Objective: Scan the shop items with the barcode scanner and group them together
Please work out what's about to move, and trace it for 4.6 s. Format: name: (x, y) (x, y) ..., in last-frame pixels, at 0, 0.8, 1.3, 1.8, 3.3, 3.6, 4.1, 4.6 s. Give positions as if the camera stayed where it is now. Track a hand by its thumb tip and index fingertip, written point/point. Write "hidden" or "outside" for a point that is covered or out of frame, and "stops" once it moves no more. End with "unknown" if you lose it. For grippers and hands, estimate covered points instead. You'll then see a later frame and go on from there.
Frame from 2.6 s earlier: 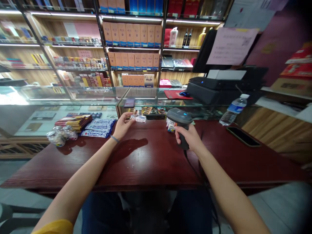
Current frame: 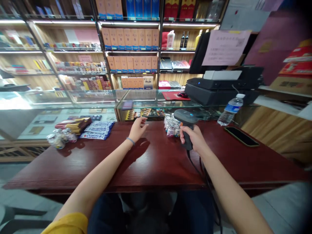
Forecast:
black handheld barcode scanner: (186, 122) (152, 127) (156, 129) (157, 126) (157, 128) (158, 126) (182, 116) (205, 121)
small clear candy bottle: hidden hidden hidden (72, 132) (129, 117) (131, 119) (145, 128) (170, 136)
left hand: (147, 125)/(147, 119) (72, 131)/(67, 124) (74, 134)/(69, 128) (79, 129)/(75, 124) (127, 120)/(124, 115) (128, 120)/(126, 115) (147, 126)/(143, 123) (174, 136)/(167, 131)
right hand: (180, 126)/(181, 127) (145, 132)/(147, 132) (150, 133)/(150, 134) (151, 132)/(152, 132) (152, 134)/(156, 138) (153, 132)/(157, 135) (175, 120)/(176, 122) (197, 125)/(198, 125)

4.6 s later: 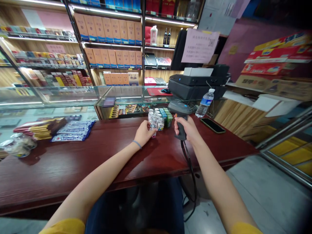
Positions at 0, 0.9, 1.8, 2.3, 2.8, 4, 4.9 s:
black handheld barcode scanner: (181, 113) (177, 113) (145, 114) (139, 117) (142, 118) (137, 125) (156, 115)
small clear candy bottle: hidden hidden hidden (13, 144) (23, 138) (107, 117) (122, 115)
left hand: (157, 130)/(151, 126) (155, 133)/(151, 126) (32, 136)/(26, 132) (29, 147)/(8, 140) (34, 137)/(18, 130) (111, 119)/(104, 116) (124, 117)/(118, 111)
right hand: (174, 117)/(176, 118) (172, 117)/(172, 118) (139, 119)/(142, 121) (132, 123)/(134, 123) (136, 125)/(137, 124) (132, 131)/(136, 132) (150, 120)/(152, 121)

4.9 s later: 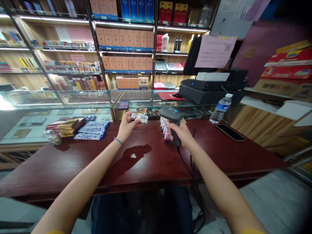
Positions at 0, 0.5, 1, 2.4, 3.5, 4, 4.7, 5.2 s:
black handheld barcode scanner: (173, 119) (202, 125) (212, 132) (196, 125) (161, 122) (164, 123) (158, 127) (160, 126)
small clear candy bottle: (140, 118) (174, 130) (179, 134) (177, 136) hidden hidden hidden hidden
small clear candy bottle: (53, 137) (53, 137) (53, 137) (53, 137) (52, 135) (85, 129) (130, 120) (130, 120)
left hand: (140, 120)/(134, 114) (177, 134)/(172, 125) (182, 136)/(178, 127) (141, 126)/(138, 114) (61, 138)/(49, 132) unknown
right hand: (166, 124)/(168, 124) (195, 129)/(195, 129) (206, 135)/(205, 135) (189, 129)/(190, 129) (155, 127)/(156, 128) (158, 128)/(159, 128) (153, 134)/(158, 135) (155, 132)/(158, 132)

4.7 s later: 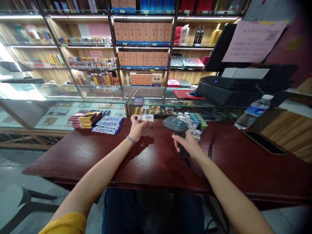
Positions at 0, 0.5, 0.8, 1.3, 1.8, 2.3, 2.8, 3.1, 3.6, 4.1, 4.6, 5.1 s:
black handheld barcode scanner: (177, 129) (179, 128) (198, 127) (238, 138) (244, 142) (245, 141) (246, 143) (213, 135) (163, 125) stops
small clear candy bottle: (146, 118) (146, 118) (155, 124) (187, 142) (193, 146) (194, 144) (192, 142) stops
maroon and yellow snack packet: hidden hidden hidden hidden hidden hidden (86, 116) (86, 116) (86, 116) (86, 116) (86, 117) (84, 104)
left hand: (148, 121)/(138, 117) (147, 121)/(138, 117) (155, 126)/(147, 118) (189, 150)/(185, 139) (187, 150)/(190, 138) (188, 147)/(193, 136) (182, 141)/(180, 128) (142, 130)/(140, 121) (102, 129)/(103, 124) (94, 126)/(94, 120) (85, 123)/(90, 116) (86, 108)/(83, 106)
right hand: (171, 135)/(176, 137) (173, 133)/(176, 134) (191, 132)/(192, 133) (227, 143)/(227, 142) (233, 146)/(232, 144) (234, 145)/(234, 143) (231, 145)/(231, 144) (201, 139)/(201, 138) (156, 130)/(157, 130) stops

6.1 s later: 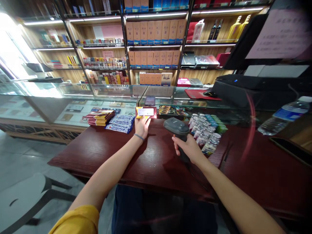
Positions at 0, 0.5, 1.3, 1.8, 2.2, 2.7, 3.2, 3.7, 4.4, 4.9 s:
black handheld barcode scanner: (178, 131) (180, 130) (244, 115) (245, 116) (245, 116) (225, 121) (195, 131) (188, 133) (186, 124) (189, 125)
maroon and yellow snack packet: (146, 112) (156, 113) (176, 124) stops
maroon and yellow snack packet: (99, 113) (99, 113) (99, 113) (99, 113) (99, 113) (99, 113) (99, 113) (102, 114) (114, 105) (154, 109)
left hand: (145, 115)/(142, 114) (154, 116)/(152, 113) (178, 127)/(179, 127) (180, 126)/(183, 126) (175, 122)/(178, 120) (114, 112)/(116, 109) (95, 122)/(98, 111) (96, 121)/(101, 116) (113, 108)/(107, 106) (151, 113)/(149, 113)
right hand: (171, 137)/(175, 139) (173, 136)/(177, 138) (235, 118)/(231, 117) (235, 119)/(232, 118) (235, 119)/(232, 118) (215, 124)/(213, 125) (186, 136)/(186, 139) (180, 138)/(182, 141) (179, 127)/(179, 127) (183, 129)/(184, 131)

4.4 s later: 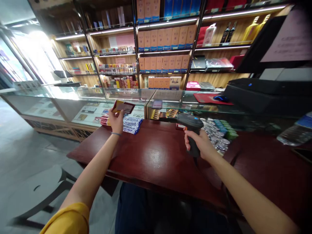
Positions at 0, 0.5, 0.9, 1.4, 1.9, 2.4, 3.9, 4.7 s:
black handheld barcode scanner: (191, 127) (194, 129) (191, 131) (204, 126) (226, 123) (232, 123) (200, 130) (197, 130)
maroon and yellow snack packet: (124, 107) (160, 112) (162, 115) (166, 113) (187, 123) (189, 125) (181, 125) (181, 125)
left hand: (123, 110)/(118, 108) (158, 116)/(155, 116) (159, 119)/(157, 118) (163, 116)/(161, 114) (182, 124)/(183, 123) (187, 129)/(190, 128) (111, 121)/(114, 115) (107, 118)/(109, 115)
right hand: (184, 130)/(184, 130) (187, 132)/(189, 134) (184, 135)/(186, 138) (195, 129)/(197, 132) (217, 123)/(219, 132) (221, 122)/(221, 128) (192, 132)/(193, 135) (189, 133)/(191, 137)

